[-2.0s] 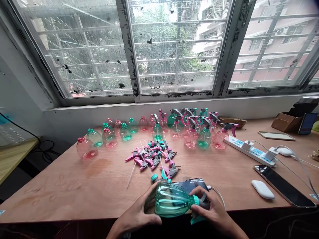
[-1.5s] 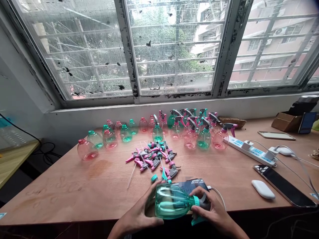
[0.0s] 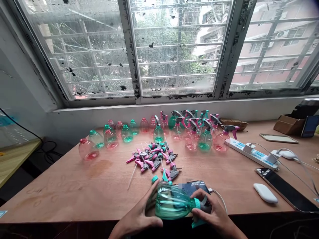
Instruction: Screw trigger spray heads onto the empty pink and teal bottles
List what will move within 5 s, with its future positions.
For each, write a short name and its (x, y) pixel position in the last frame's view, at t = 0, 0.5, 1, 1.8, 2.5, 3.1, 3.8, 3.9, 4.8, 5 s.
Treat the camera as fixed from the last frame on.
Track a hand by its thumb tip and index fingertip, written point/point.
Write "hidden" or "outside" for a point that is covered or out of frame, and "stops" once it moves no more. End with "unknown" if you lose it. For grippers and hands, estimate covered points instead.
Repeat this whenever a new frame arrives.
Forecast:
left hand: (161, 230)/(161, 179) (162, 226)/(162, 181) (161, 219)/(160, 179) (161, 229)/(162, 182) (161, 232)/(161, 183) (159, 233)/(164, 186) (162, 223)/(162, 181) (162, 238)/(162, 182) (160, 235)/(163, 183) (162, 228)/(164, 183)

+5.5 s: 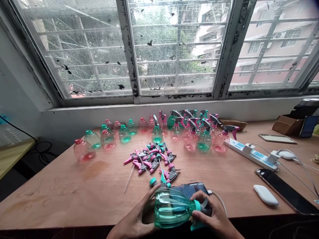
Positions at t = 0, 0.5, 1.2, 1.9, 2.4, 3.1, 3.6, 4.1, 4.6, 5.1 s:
left hand: (160, 229)/(162, 184) (160, 230)/(161, 183) (159, 238)/(164, 187) (158, 235)/(160, 183) (157, 236)/(161, 184) (159, 234)/(161, 184) outside/(160, 184) outside/(161, 187) outside/(164, 188) outside/(165, 187)

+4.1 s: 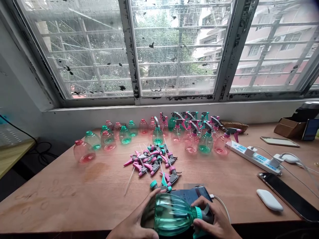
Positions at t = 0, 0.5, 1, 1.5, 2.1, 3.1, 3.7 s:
left hand: outside/(163, 191) outside/(165, 191) outside/(166, 190) outside/(166, 193) outside/(165, 193) (160, 238)/(164, 191) outside/(163, 189)

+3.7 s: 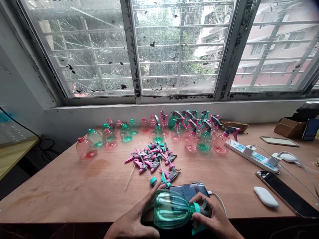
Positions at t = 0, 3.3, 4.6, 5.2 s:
teal plastic bottle: (172, 209) (177, 141) stops
teal and grey trigger spray head: (204, 212) (188, 133) (182, 129) (182, 129)
left hand: (157, 238)/(163, 185) (160, 137)/(158, 133) (156, 129)/(155, 124) (157, 128)/(155, 124)
right hand: (191, 216)/(190, 208) (184, 136)/(184, 136) unknown

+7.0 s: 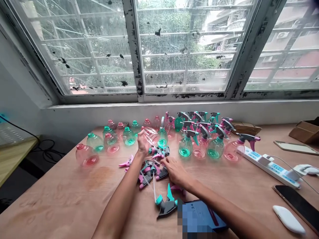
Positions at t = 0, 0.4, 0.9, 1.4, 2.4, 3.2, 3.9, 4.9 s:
pink plastic bottle: (150, 137) (157, 136) (138, 135) (151, 191) (165, 192) (177, 181) (171, 177) (173, 177)
pink and grey trigger spray head: (178, 188) (184, 189) (194, 192) (211, 196) (255, 233) (207, 195) (243, 232) (243, 209)
left hand: (148, 126)/(150, 124) (156, 124)/(158, 122) (129, 126)/(135, 124) (158, 221)/(146, 170) (173, 210)/(169, 182) (181, 199)/(180, 177) (170, 194)/(148, 168) (167, 197)/(157, 174)
right hand: (163, 171)/(161, 164) (162, 166)/(159, 158) (150, 179)/(147, 157) (196, 184)/(196, 165) (234, 229)/(220, 219) (198, 196)/(194, 188) outside/(207, 198) (203, 197)/(209, 183)

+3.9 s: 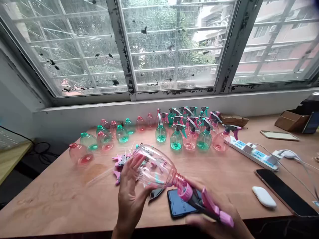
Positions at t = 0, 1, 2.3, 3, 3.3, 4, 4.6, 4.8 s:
pink plastic bottle: (156, 168) (157, 168) (157, 176) (155, 173) (147, 182) (161, 183) (160, 185) (160, 185)
pink and grey trigger spray head: (204, 203) (207, 184) (213, 199) (209, 190) (198, 207) (231, 217) (230, 222) (228, 215)
left hand: (152, 181)/(131, 159) (147, 183)/(141, 165) (152, 191)/(138, 163) (152, 191)/(132, 161) (139, 200)/(128, 168) (145, 202)/(131, 174) (148, 206)/(138, 174) (145, 205)/(137, 182)
right hand: (189, 217)/(182, 181) (179, 181)/(186, 169) (180, 193)/(186, 182) (178, 188)/(180, 183) (169, 199)/(173, 189) (187, 209)/(191, 197) stops

